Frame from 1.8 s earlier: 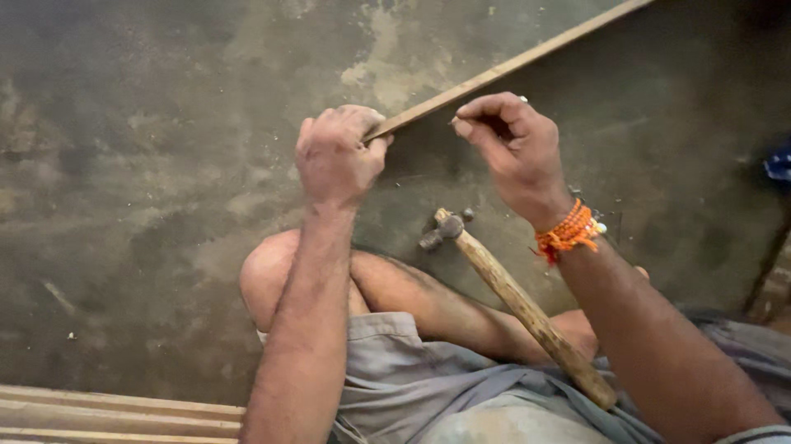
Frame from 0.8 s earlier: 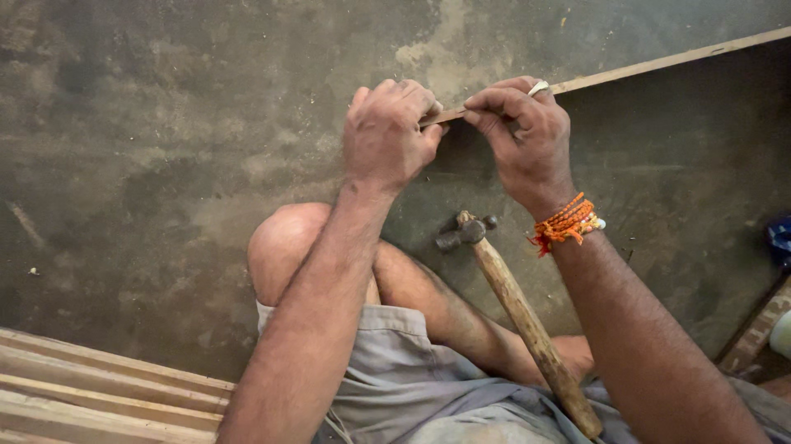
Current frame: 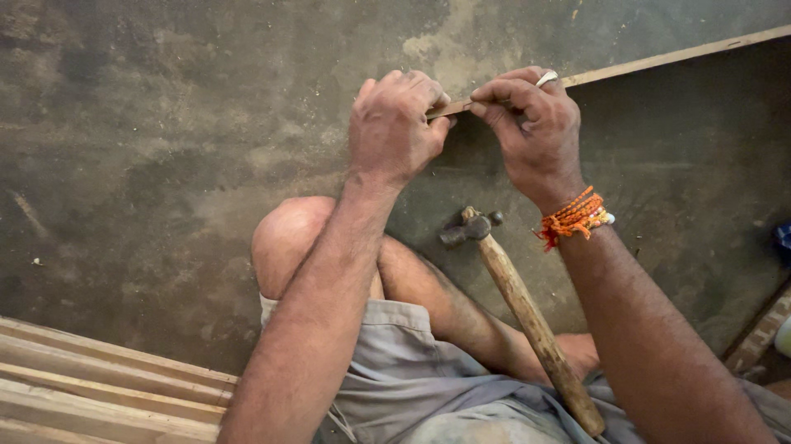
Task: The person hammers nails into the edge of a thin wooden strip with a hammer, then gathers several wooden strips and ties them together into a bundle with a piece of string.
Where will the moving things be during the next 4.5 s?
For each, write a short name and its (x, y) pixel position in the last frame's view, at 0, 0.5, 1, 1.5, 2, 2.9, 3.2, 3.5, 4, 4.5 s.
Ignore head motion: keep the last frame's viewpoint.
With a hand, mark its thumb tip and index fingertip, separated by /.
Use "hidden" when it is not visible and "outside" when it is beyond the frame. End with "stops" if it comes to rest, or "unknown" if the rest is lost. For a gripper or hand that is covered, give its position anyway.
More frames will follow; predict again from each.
thin wooden strip: (606, 73) (602, 72) (619, 69) (631, 58) (648, 58) (653, 63) (646, 63) (641, 63) (617, 55) (622, 51)
wooden-handled hammer: (525, 311) (525, 311) (525, 311) (525, 311) (535, 227) (539, 184) (538, 186) (533, 185) (563, 206) (567, 166)
small metal nail: (467, 105) (467, 103) (463, 99) (467, 91) (468, 89) hidden hidden hidden hidden hidden
left hand: (450, 117)/(440, 106) (457, 116)/(441, 105) (465, 105)/(458, 98) (465, 93)/(462, 92) (467, 93)/(462, 90) (466, 93)/(461, 88) (463, 96)/(457, 87) (455, 95)/(450, 87) (429, 94)/(416, 85) (431, 90)/(414, 84)
right hand: (475, 104)/(481, 95) (476, 103)/(481, 94) (472, 99)/(474, 89) (492, 217)/(508, 179) (522, 279)/(562, 216) (516, 232)/(557, 154) (520, 229)/(553, 151) (514, 227)/(547, 150) (538, 234)/(589, 161) (540, 216)/(594, 126)

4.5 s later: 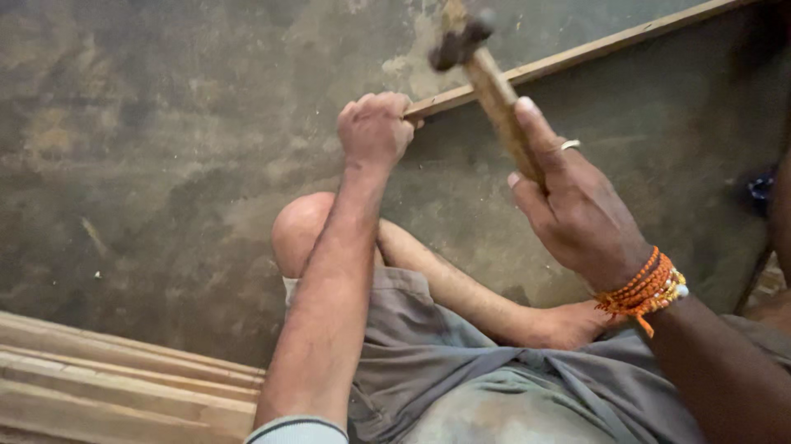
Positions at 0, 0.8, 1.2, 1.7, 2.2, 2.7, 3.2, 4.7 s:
thin wooden strip: (562, 60) (557, 60) (553, 59) (548, 62) (556, 59) (564, 54) (598, 63) (764, 84)
wooden-handled hammer: (517, 138) (502, 160) (511, 169) (507, 160) (499, 166) (528, 293) (598, 223) (696, 167)
left hand: (419, 121)/(404, 118) (407, 122)/(398, 122) (415, 120)/(399, 120) (415, 116)/(400, 117) (411, 120)/(398, 117) (423, 113)/(406, 106) (426, 133)/(421, 119) (595, 299)/(563, 189)
right hand: (513, 188)/(529, 104) (503, 193)/(503, 114) (500, 181)/(513, 116) (498, 187)/(513, 116) (496, 193)/(507, 123) (519, 289)/(519, 248) (582, 213)/(611, 178) (736, 139)/(669, 92)

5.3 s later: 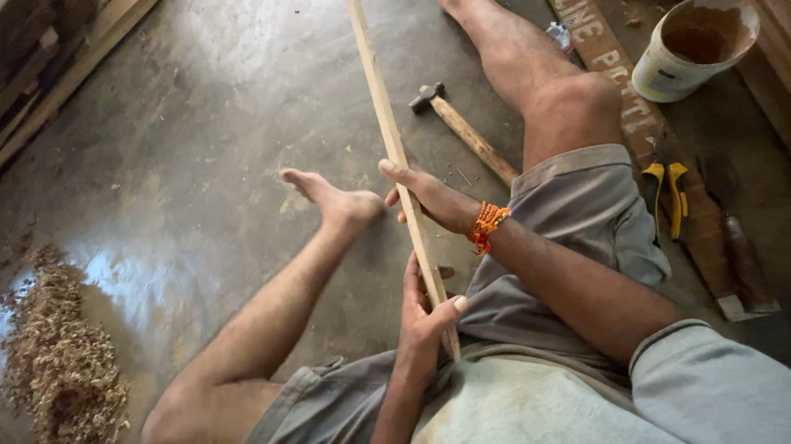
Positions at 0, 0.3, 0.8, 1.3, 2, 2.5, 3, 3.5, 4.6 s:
thin wooden strip: (389, 130) (383, 138) (385, 139) (355, 113) (368, 148) (345, 208) (338, 218) (355, 221) (392, 271)
left hand: (459, 305)/(422, 249) (460, 297)/(432, 252) (475, 314)/(430, 262) (457, 338)/(376, 288) (378, 343)/(328, 307) (361, 310)/(347, 287) (361, 319)/(347, 303) (355, 318)/(348, 298) (350, 304)/(356, 285)
right hand: (388, 165)/(385, 186) (384, 180)/(383, 177) (391, 202)/(389, 164) (385, 231)/(352, 205) (391, 324)/(371, 295) (357, 114)/(349, 90) (375, 10)/outside (395, 341)/(375, 332) (421, 403)/(394, 375)

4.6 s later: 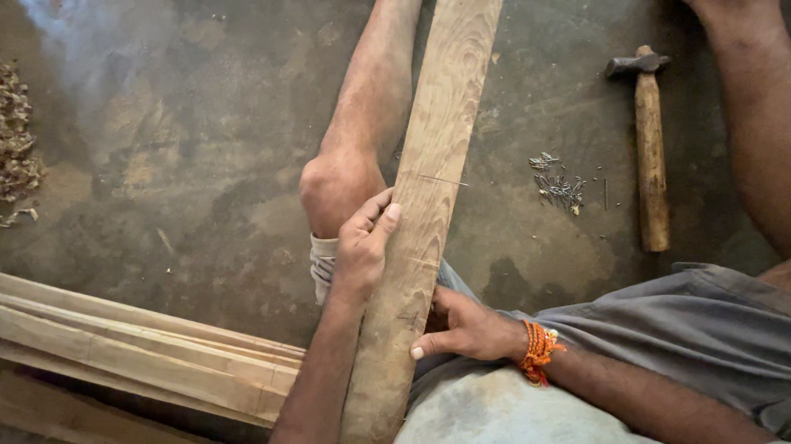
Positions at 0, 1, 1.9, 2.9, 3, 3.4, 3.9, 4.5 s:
thin wooden strip: (426, 191) (478, 211) (239, 295) (252, 325) (252, 325) (264, 318) (258, 321) (265, 296)
stack of wooden strips: (142, 349) (142, 349) (142, 349) (142, 349) (154, 392) (170, 377) (171, 373) (125, 375)
left hand: (393, 207)/(405, 190) (389, 267)/(401, 238) outside (317, 359)/(328, 337) (322, 360)/(333, 337) (330, 355)/(354, 319) (322, 351)/(345, 314) (322, 332)/(346, 296)
right hand: (415, 350)/(390, 302) (604, 137)/(607, 45) (364, 303)/(364, 272) (321, 290)/(334, 273) (341, 283)/(362, 281) (338, 292)/(367, 303) (329, 294)/(343, 308) (343, 252)/(362, 280)

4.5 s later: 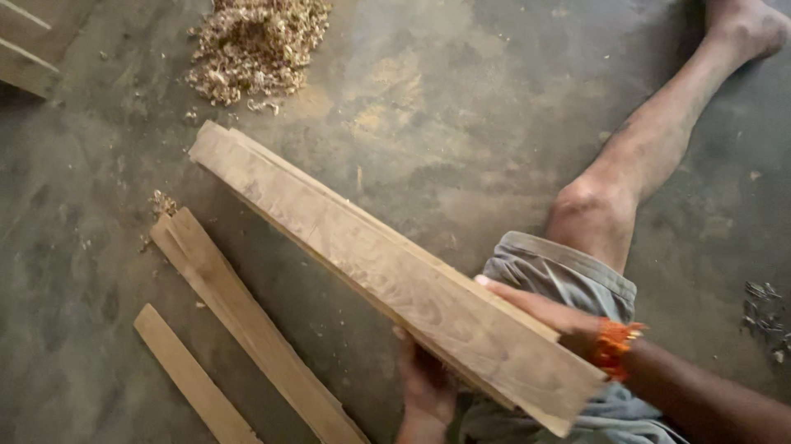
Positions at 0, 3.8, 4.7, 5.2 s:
thin wooden strip: (377, 265) hidden (495, 302) (511, 302)
stack of wooden strips: (379, 263) hidden (500, 285) (510, 288)
pale blue-green string: hidden outside (613, 203) (663, 208)
right hand: (491, 285)/(471, 316) (756, 371)/(772, 350) (603, 159)/(595, 153) (507, 221)/(498, 216)

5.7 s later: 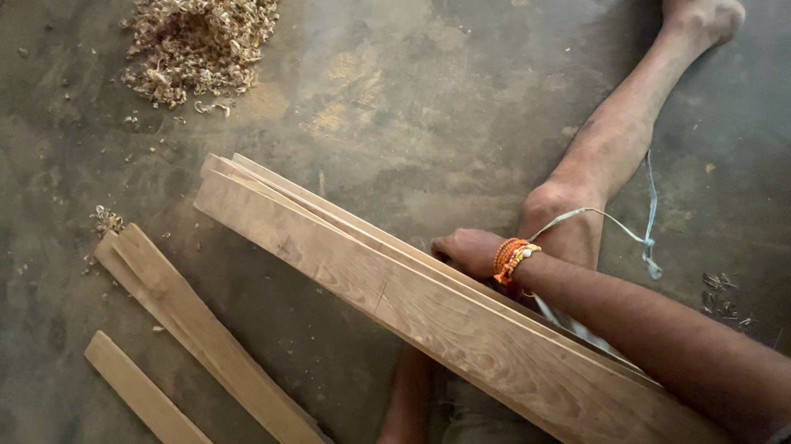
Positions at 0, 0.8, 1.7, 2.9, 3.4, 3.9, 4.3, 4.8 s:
pale blue-green string: (599, 213) (429, 228) (333, 284) (388, 261) (384, 267) (381, 279) (380, 283) (396, 247)
left hand: (422, 293)/(439, 294) (324, 306)/(340, 303) (333, 276)/(333, 265) (395, 230)/(395, 222) (381, 228)/(366, 225) (389, 249)/(382, 256) (397, 250)/(385, 244) (401, 249)/(392, 253)
right hand: (443, 270)/(439, 258) (451, 211)/(446, 207) (423, 194)/(421, 193) (416, 230)/(406, 225) (405, 230)/(411, 229) (404, 229)/(401, 228) (401, 230)/(396, 228) (395, 243)/(385, 247)

